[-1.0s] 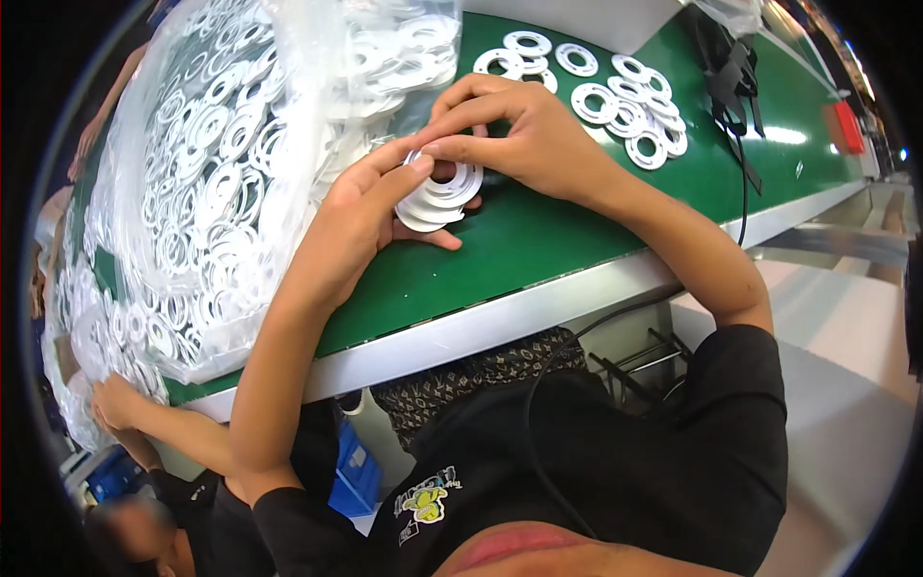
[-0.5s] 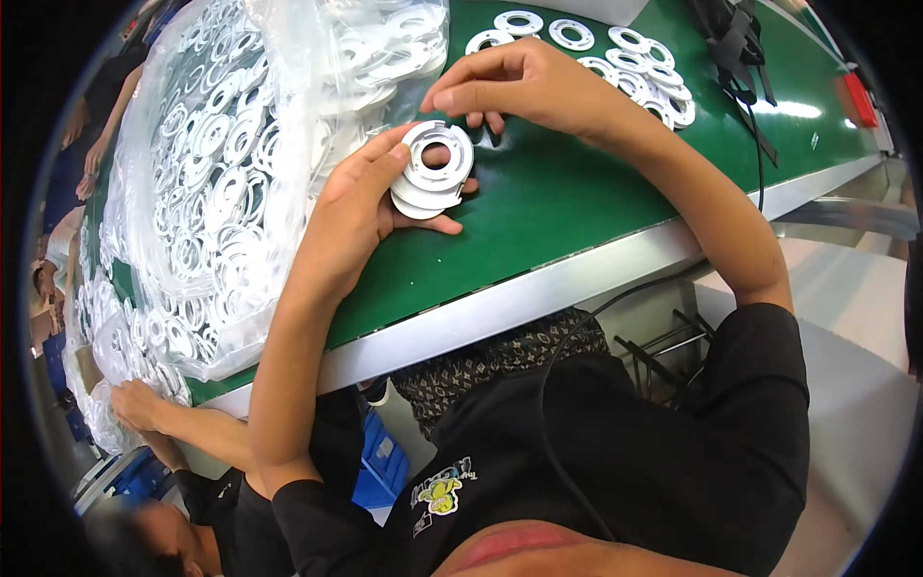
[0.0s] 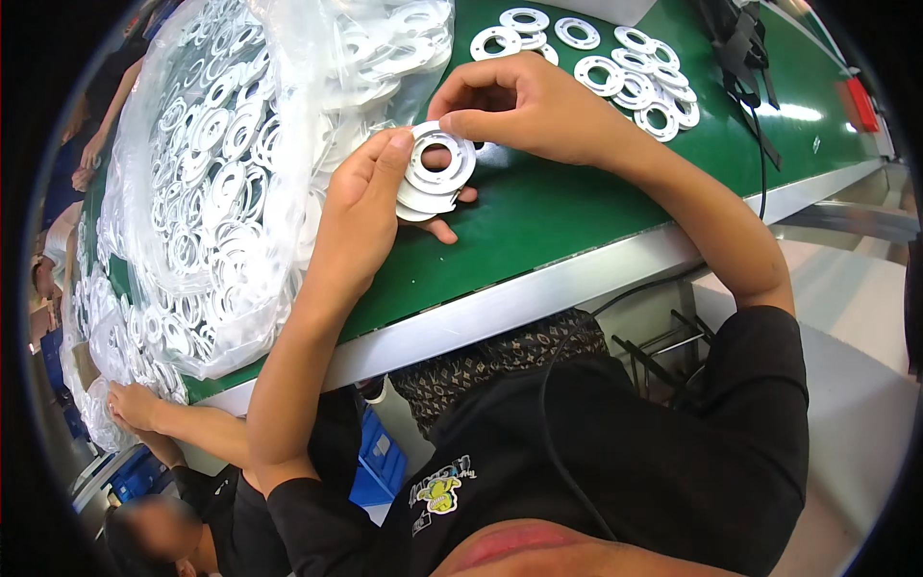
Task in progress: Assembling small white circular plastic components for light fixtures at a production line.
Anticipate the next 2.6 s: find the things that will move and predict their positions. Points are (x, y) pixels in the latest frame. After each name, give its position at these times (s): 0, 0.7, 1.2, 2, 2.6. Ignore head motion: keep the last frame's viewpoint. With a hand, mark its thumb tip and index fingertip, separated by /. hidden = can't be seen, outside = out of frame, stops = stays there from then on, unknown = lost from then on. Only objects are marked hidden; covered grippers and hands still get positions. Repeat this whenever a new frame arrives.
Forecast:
stack of white plastic rings: (434, 170) (438, 179) (439, 191) (445, 201) (447, 208)
left hand: (408, 129)/(447, 142) (410, 136)/(436, 166) (414, 139)/(442, 174) (421, 174)/(440, 170) (421, 167)/(433, 179)
right hand: (449, 130)/(439, 124) (459, 148)/(469, 147) (454, 160)/(469, 164) (461, 190)/(473, 171) (448, 183)/(478, 176)

